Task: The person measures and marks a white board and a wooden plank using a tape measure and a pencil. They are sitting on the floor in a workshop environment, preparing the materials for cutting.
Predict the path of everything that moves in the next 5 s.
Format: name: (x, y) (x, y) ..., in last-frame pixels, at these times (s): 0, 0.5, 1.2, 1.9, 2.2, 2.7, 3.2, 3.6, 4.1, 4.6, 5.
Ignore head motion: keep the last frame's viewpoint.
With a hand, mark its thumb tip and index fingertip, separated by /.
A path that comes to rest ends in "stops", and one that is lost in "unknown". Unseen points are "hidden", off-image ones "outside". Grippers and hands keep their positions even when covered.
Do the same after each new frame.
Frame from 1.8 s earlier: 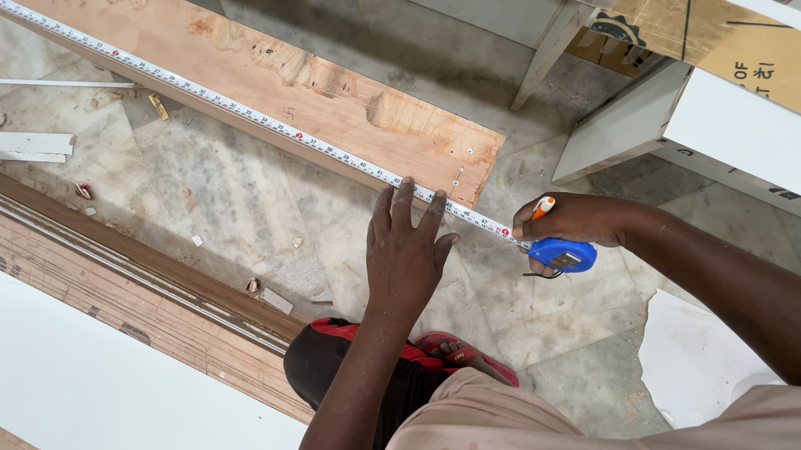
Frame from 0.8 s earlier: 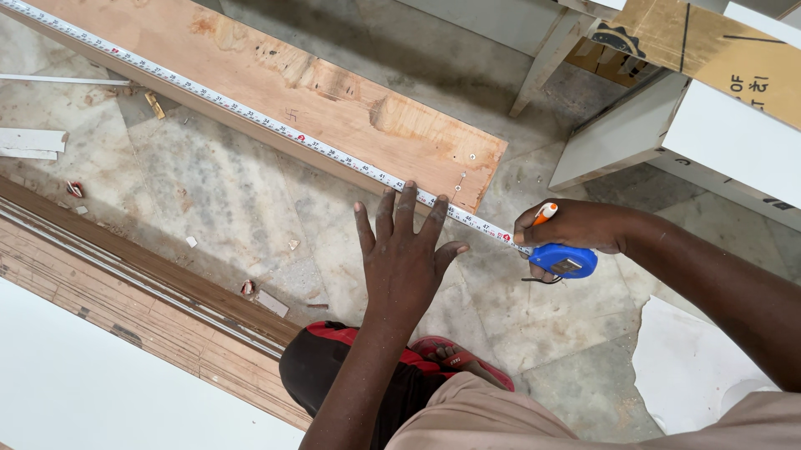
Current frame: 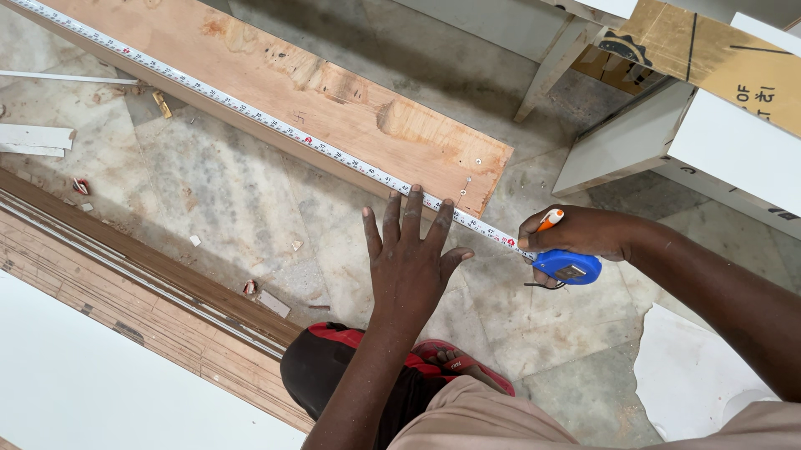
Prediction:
blue tape measure: (567, 267) (570, 250) (583, 224) (589, 216) (591, 215) (593, 212) (595, 213) (596, 208) (512, 295) (391, 432) outside
orange and white pencil: (549, 220) (554, 203) (566, 179) (568, 171) (569, 169) (571, 165) (574, 165) (577, 161) (502, 241) (369, 391) outside
left hand: (470, 253)/(446, 203) (471, 233)/(448, 183) (480, 220)/(455, 165) (484, 224)/(471, 160) (483, 223)/(474, 162) (485, 223)/(475, 164) (488, 222)/(477, 165) (489, 220)/(472, 163) (324, 231)/(295, 205) (236, 419)/(249, 385) outside
right hand: (521, 247)/(527, 264) (519, 225)/(534, 242) (531, 202)/(538, 210) (540, 190)/(551, 208) (543, 192)/(552, 208) (545, 193)/(554, 208) (548, 192)/(553, 206) (551, 188)/(554, 199) (474, 256)/(486, 256) (347, 414)/(362, 410) outside

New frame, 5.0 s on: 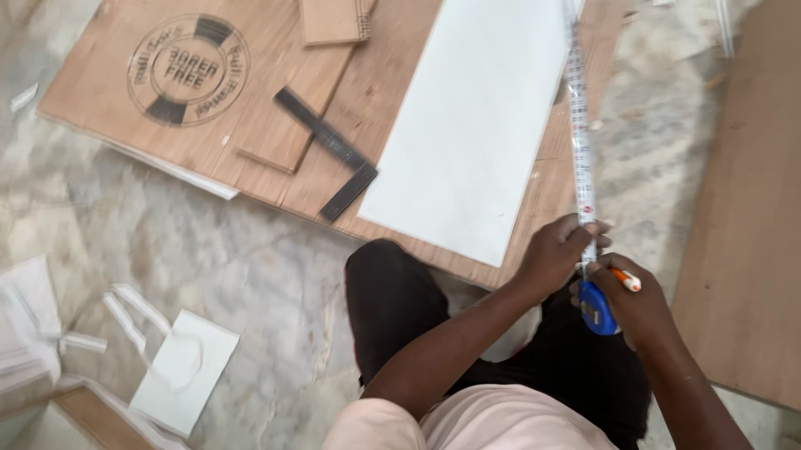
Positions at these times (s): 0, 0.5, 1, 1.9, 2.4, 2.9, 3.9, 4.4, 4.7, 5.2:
blue tape measure: (597, 307) (499, 284) (480, 261) (447, 179) (472, 173) (480, 171) (506, 152) (504, 167) (512, 138) (489, 203)
orange and white pencil: (626, 279) (515, 253) (495, 228) (562, 97) (527, 53) (529, 57) (519, 48) (497, 65) (496, 39) outside
left hand: (591, 226)/(600, 227) (485, 251)/(494, 246) (472, 233)/(478, 226) (440, 148)/(446, 168) (462, 141)/(468, 161) (459, 147)/(466, 163) (484, 136)/(489, 144) (489, 139)/(494, 150) (494, 115)/(502, 131) (468, 190)/(470, 204)
right hand: (591, 269)/(583, 274) (495, 250)/(494, 249) (478, 222)/(481, 227) (555, 113)/(560, 95) (523, 75)/(518, 50) (521, 70)/(518, 56) (513, 65)/(505, 36) (486, 73)/(482, 79) (481, 51)/(483, 52) outside

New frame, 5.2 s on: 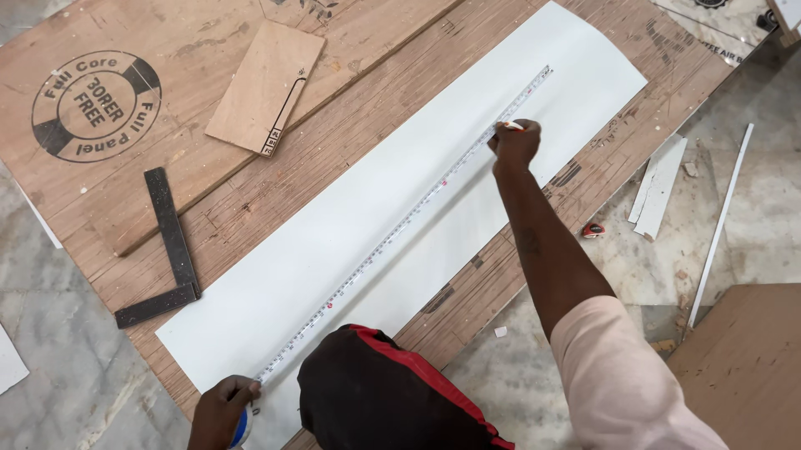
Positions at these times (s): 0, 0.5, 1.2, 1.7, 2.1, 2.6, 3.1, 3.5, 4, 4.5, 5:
blue tape measure: (238, 426) (318, 302) (326, 252) (317, 231) (311, 231) (160, 316) (132, 313) (102, 330) (111, 325) (113, 355) (91, 379)
orange and white pencil: (512, 126) (412, 218) (406, 213) (400, 185) (394, 180) (388, 184) (393, 196) (394, 200) (394, 210) stops
left hand: (260, 377)/(259, 389) (329, 265)/(326, 276) (330, 221)/(327, 230) (331, 209)/(328, 220) (328, 212)/(322, 219) (187, 303)/(177, 308) (156, 307)/(143, 311) (127, 318)/(117, 324) (133, 316)/(126, 320) (126, 330)/(114, 327) (104, 351)/(93, 354)
right hand: (493, 129)/(505, 124) (396, 223)/(407, 203) (391, 217)/(403, 195) (389, 188)/(395, 171) (387, 181)/(387, 162) (382, 186)/(379, 172) (390, 198)/(386, 193) (392, 202)/(388, 198) (398, 203)/(395, 198) (399, 203)/(398, 198) (390, 199)/(387, 198)

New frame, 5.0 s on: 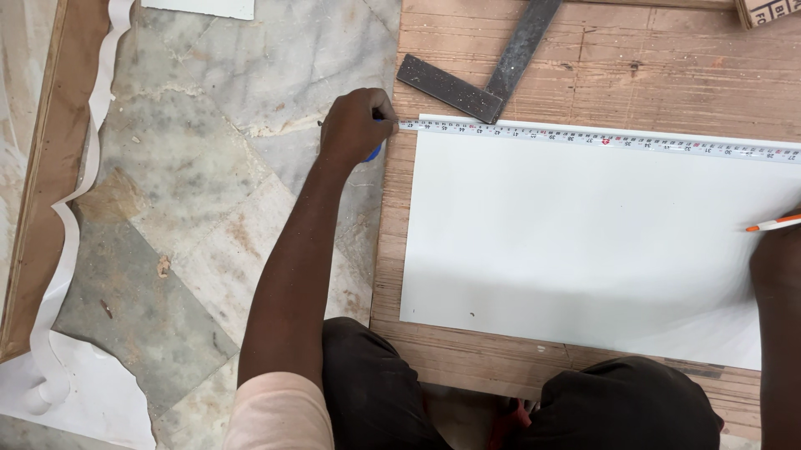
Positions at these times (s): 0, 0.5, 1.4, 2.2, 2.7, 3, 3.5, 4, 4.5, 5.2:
blue tape measure: (373, 146) (386, 117) (392, 123) (403, 103) (408, 99) (407, 99) (407, 98) (405, 95) (399, 101) (394, 98)
orange and white pencil: (775, 224) (771, 224) hidden (785, 236) (783, 237) (778, 236) (777, 240) (783, 240) (786, 233) outside
left hand: (397, 130)/(390, 124) (404, 124)/(397, 120) (415, 110)/(409, 104) (420, 105)/(413, 100) (423, 102)/(415, 97) (423, 102)/(414, 98) (425, 102)/(418, 97) (422, 103)/(416, 96) (415, 107)/(409, 100) (406, 104)/(405, 97)

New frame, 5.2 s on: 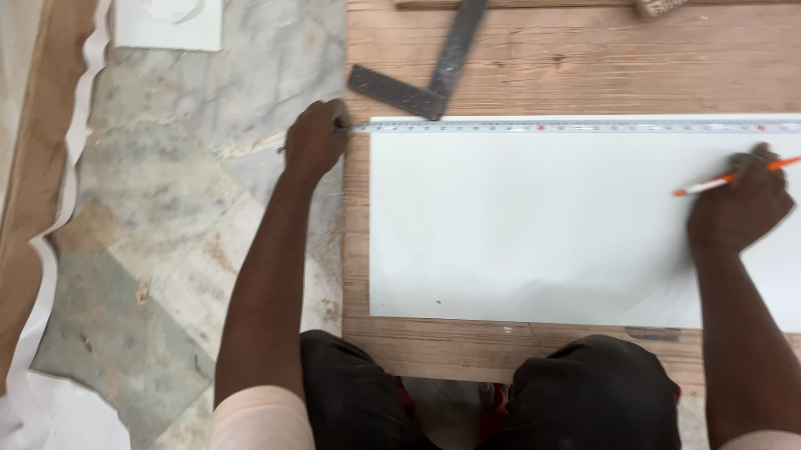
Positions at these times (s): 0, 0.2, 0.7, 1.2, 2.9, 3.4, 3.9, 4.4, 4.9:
blue tape measure: (333, 129) (343, 125) (489, 188) (580, 186) (450, 229) (453, 258) (510, 272) (599, 249) (684, 270)
orange and white pencil: (736, 176) (750, 171) (780, 128) outside (692, 202) (678, 254) (679, 245) (615, 254) (688, 260)
left hand: (346, 133)/(344, 127) (354, 122)/(353, 114) (515, 157)/(506, 155) (614, 146)/(598, 147) (452, 195)/(446, 191) (461, 225)/(456, 232) (513, 236)/(515, 232) (592, 227)/(586, 238) (547, 210)/(554, 219)
right hand: (736, 173)/(745, 161) (760, 167)/(772, 149) (774, 126)/outside (782, 128)/outside (686, 198)/(720, 171) (661, 252)/(683, 237) (654, 249)/(658, 249) (592, 267)/(609, 235) (683, 271)/(674, 261)

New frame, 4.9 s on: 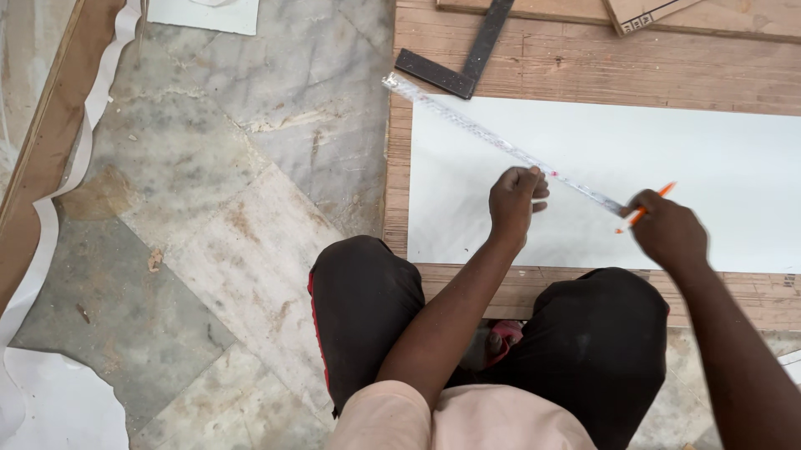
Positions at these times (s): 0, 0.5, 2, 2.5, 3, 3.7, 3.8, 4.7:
blue tape measure: (643, 216) (706, 226) (773, 332) (783, 386) outside outside outside outside
orange and white pencil: (646, 207) (711, 213) (793, 328) outside outside outside outside outside
left hand: (538, 172)/(542, 181) (524, 218)/(537, 186) (489, 200)/(515, 147) (759, 344)/(764, 322) outside outside outside outside
right hand: (644, 217)/(634, 211) (702, 222)/(697, 225) (783, 313)/(778, 314) outside outside outside outside outside

